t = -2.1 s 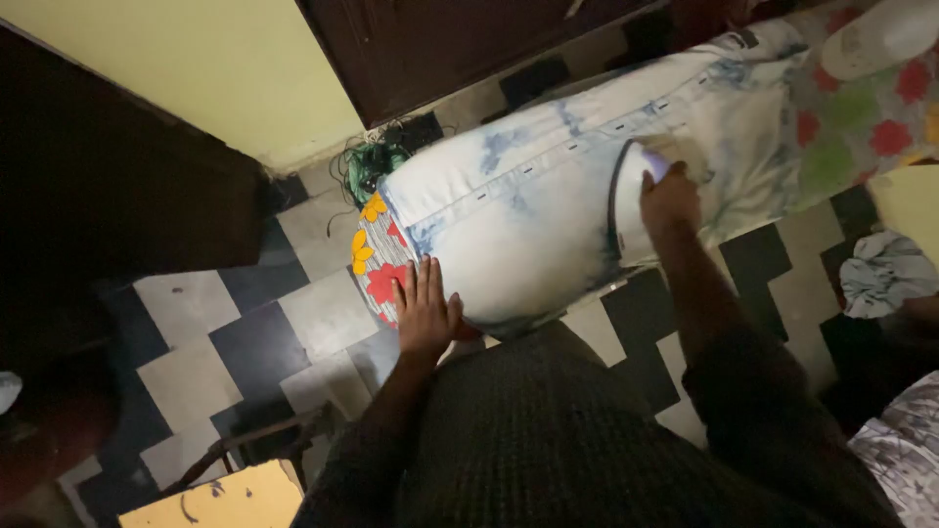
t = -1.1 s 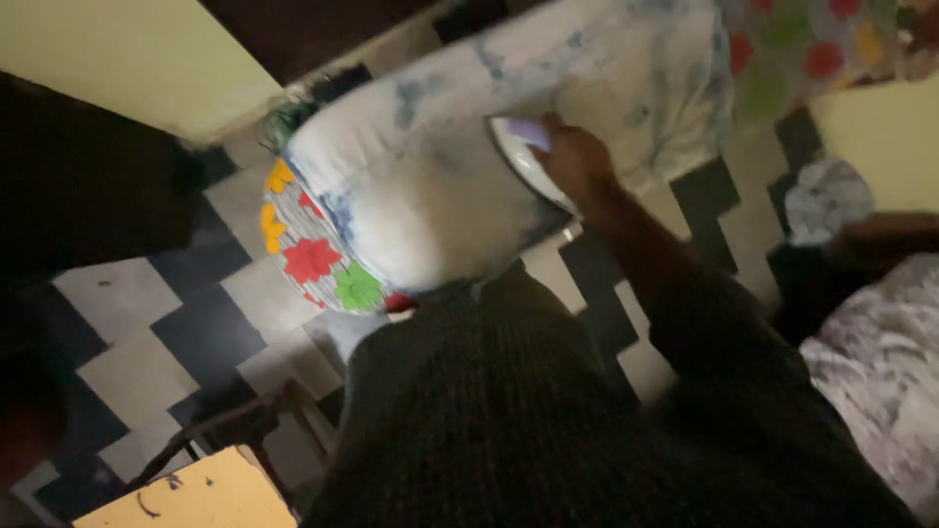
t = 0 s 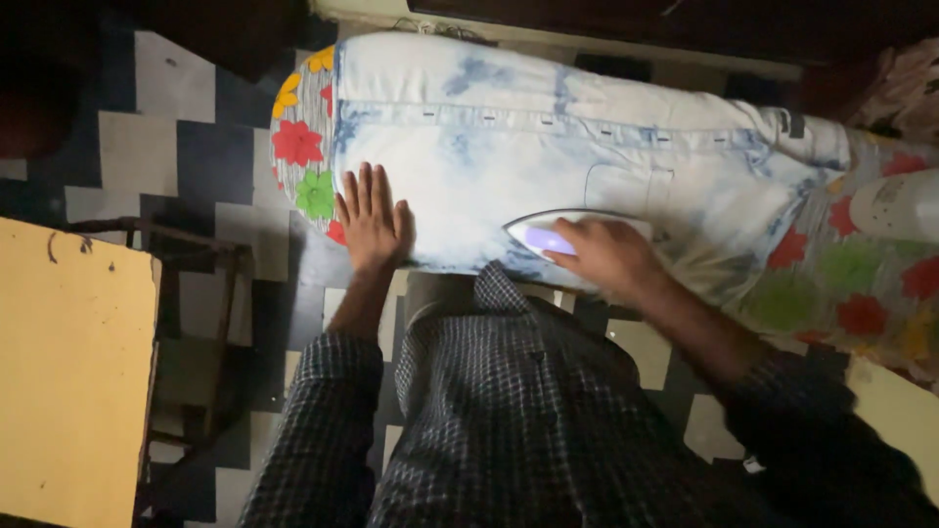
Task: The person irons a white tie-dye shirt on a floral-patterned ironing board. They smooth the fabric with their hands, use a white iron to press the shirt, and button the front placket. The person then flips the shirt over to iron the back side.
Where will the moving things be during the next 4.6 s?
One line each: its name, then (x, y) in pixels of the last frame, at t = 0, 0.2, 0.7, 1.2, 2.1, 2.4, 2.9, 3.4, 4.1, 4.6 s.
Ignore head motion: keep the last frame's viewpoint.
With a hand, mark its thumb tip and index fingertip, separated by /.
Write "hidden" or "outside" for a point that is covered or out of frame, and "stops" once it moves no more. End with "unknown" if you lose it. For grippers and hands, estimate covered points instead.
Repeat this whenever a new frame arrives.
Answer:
white iron with purple handle: (577, 239) (591, 250) (464, 250) (484, 228) (749, 244) (780, 290) (726, 259) (750, 289) (779, 265) (789, 304)
left hand: (401, 200)/(375, 164) (403, 204)/(373, 168) (375, 269)/(378, 270) (367, 265)/(368, 265) (478, 187)/(465, 140) (479, 183)/(468, 134) (476, 174)/(466, 129) (477, 174)/(466, 130) (479, 175)/(469, 130) (475, 179)/(465, 137)
right hand: (547, 255)/(558, 226) (561, 263)/(574, 234) (426, 265)/(439, 237) (460, 226)/(477, 199) (777, 208)/(802, 233) (817, 263)/(846, 286) (752, 228)/(778, 248) (778, 260)/(798, 279) (802, 235)/(836, 239) (800, 274)/(824, 290)

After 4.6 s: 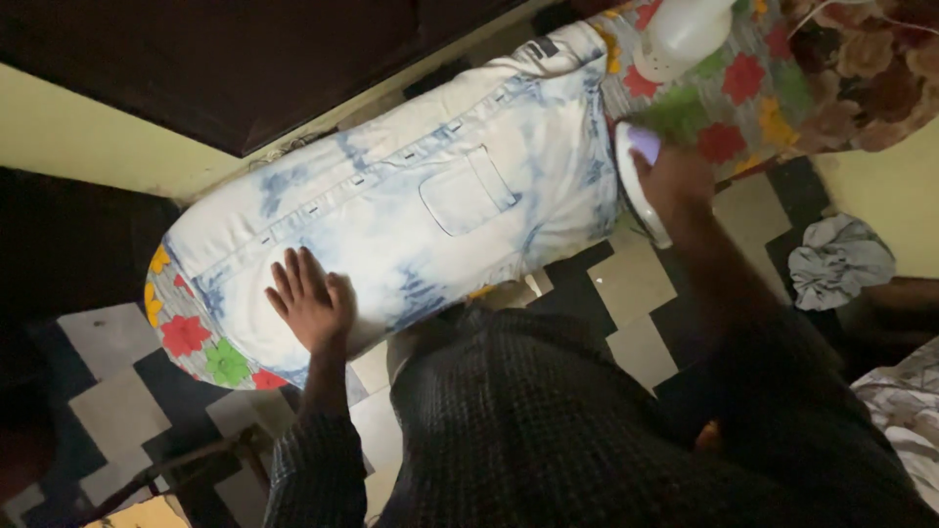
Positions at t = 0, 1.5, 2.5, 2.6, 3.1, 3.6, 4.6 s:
white iron with purple handle: (646, 182) (623, 237) (587, 240) (579, 236) (565, 231) (562, 245) (600, 218)
right hand: (632, 155)/(661, 152) (623, 221)/(647, 220) (606, 220)/(601, 235) (602, 220)/(592, 228) (582, 211)/(579, 218) (573, 230)/(571, 229) (623, 194)/(618, 201)

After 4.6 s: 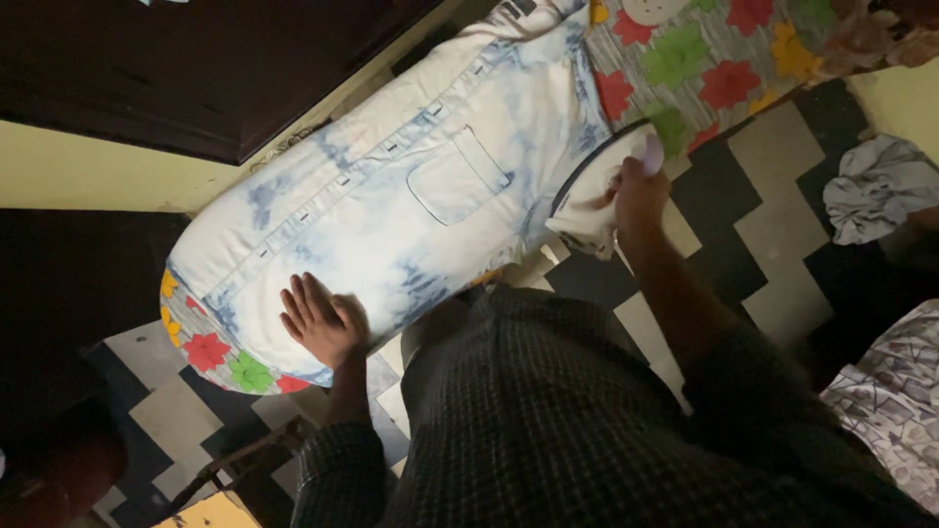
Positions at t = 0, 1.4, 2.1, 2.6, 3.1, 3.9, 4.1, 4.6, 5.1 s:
white iron with purple handle: (606, 191) (469, 214) (453, 186) (432, 191) (463, 128) (332, 216) (358, 183) (363, 136) (316, 223)
white and blue tie-dye shirt: (390, 202) (390, 202) (390, 202) (390, 202) (390, 202) (390, 202) (401, 217) (388, 224) (365, 222)
left hand: (334, 296)/(305, 275) (344, 300)/(312, 278) (350, 297)/(317, 274) (309, 272)/(266, 271) (253, 282)/(214, 287) (273, 282)/(233, 283) (290, 278)/(250, 261) (397, 379)/(393, 343) (288, 310)/(250, 314)
right hand: (627, 161)/(623, 170) (455, 190)/(465, 195) (433, 153)/(446, 165) (404, 180)/(412, 173) (430, 106)/(452, 93) (305, 235)/(315, 206) (329, 196)/(330, 172) (360, 173)/(354, 143) (284, 224)/(289, 194)

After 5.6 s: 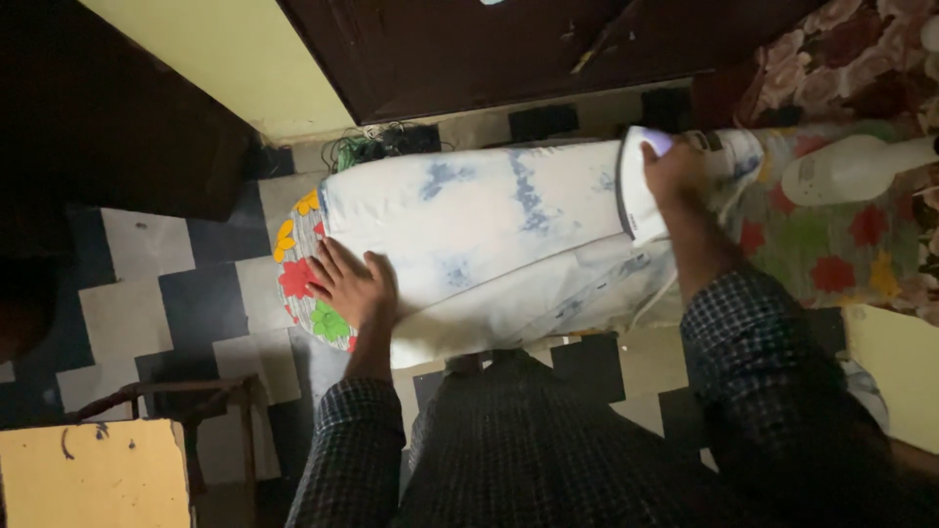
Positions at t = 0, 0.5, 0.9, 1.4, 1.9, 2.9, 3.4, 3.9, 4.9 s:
white iron with purple handle: (646, 182) (596, 184) (461, 206) (446, 234) (605, 207) (408, 232) (412, 225) (431, 220) (429, 226)
left hand: (367, 252)/(319, 239) (347, 246)/(337, 252) (352, 266)/(334, 255) (351, 279)/(329, 261) (454, 224)/(432, 187) (338, 276)/(316, 254) (309, 287)/(335, 260) (334, 267)/(362, 236) (369, 255)/(405, 228)
right hand: (640, 147)/(671, 149) (578, 148)/(595, 157) (425, 185)/(445, 169) (415, 218)/(427, 198) (589, 182)/(617, 181) (380, 220)/(398, 198) (407, 215)/(422, 203) (430, 211)/(444, 200) (434, 218)/(447, 202)

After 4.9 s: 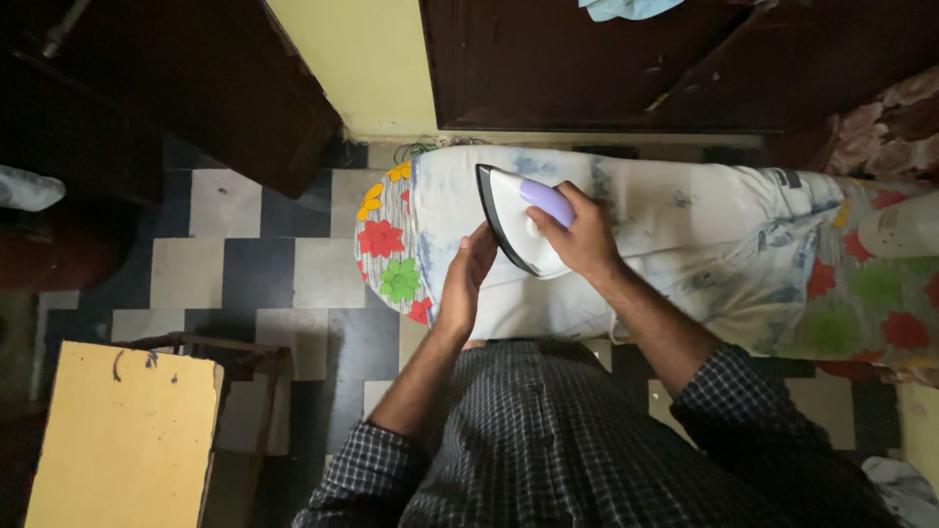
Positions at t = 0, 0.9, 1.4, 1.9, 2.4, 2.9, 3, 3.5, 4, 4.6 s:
white iron with purple handle: (522, 220) (470, 216) (496, 187) (558, 199) (675, 211) (758, 214) (762, 213) (742, 220) (596, 192) (700, 208)
left hand: (462, 239)/(493, 222) (462, 280)/(434, 249) (460, 283)/(431, 253) (504, 244)/(484, 206) (511, 224)/(493, 188) (512, 219)/(494, 185) (511, 217)/(494, 185) (508, 219)/(494, 185) (505, 219)/(494, 183) (500, 221)/(492, 187)
right hand: (530, 212)/(543, 200) (445, 208)/(462, 190) (470, 166)/(491, 151) (541, 172)/(568, 162) (670, 177)/(693, 177) (763, 175)/(781, 198) (767, 174)/(787, 189) (740, 175)/(758, 180) (572, 170)/(586, 163) (699, 173)/(714, 176)

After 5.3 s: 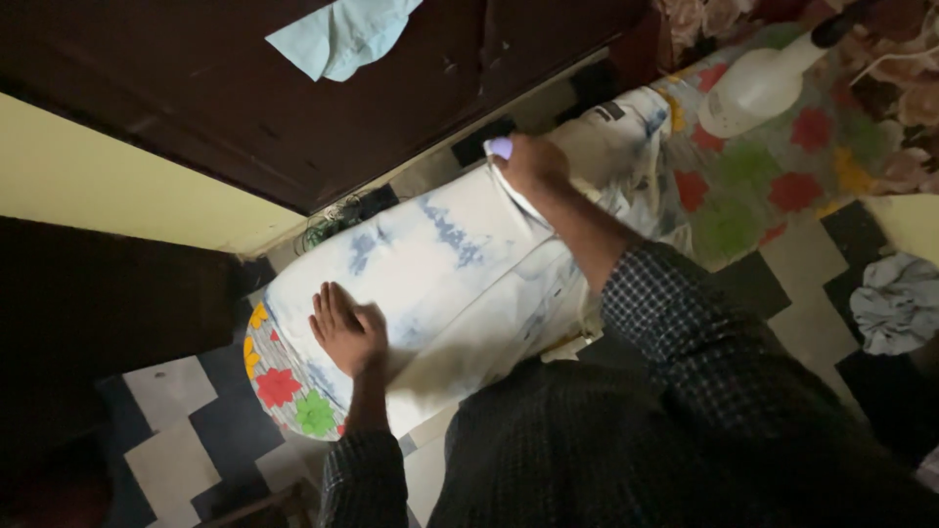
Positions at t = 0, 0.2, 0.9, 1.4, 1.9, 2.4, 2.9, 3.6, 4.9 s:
white iron with purple handle: (524, 179) (485, 203) (488, 224) (499, 219) (411, 255) (337, 303) (433, 245) (525, 177) (422, 241)
left hand: (358, 309)/(331, 283) (359, 305)/(327, 285) (355, 299)/(326, 292) (507, 200)/(480, 203) (413, 246)/(386, 236) (328, 298)/(305, 300) (434, 242)/(413, 212) (532, 164)/(517, 133) (302, 345)/(299, 356)
right hand: (492, 156)/(513, 149) (451, 179)/(470, 162) (449, 194)/(472, 185) (572, 193)/(567, 171) (567, 201)/(563, 167) (572, 195)/(568, 160) (596, 180)/(606, 153) (630, 234)/(626, 216) (416, 213)/(415, 205)

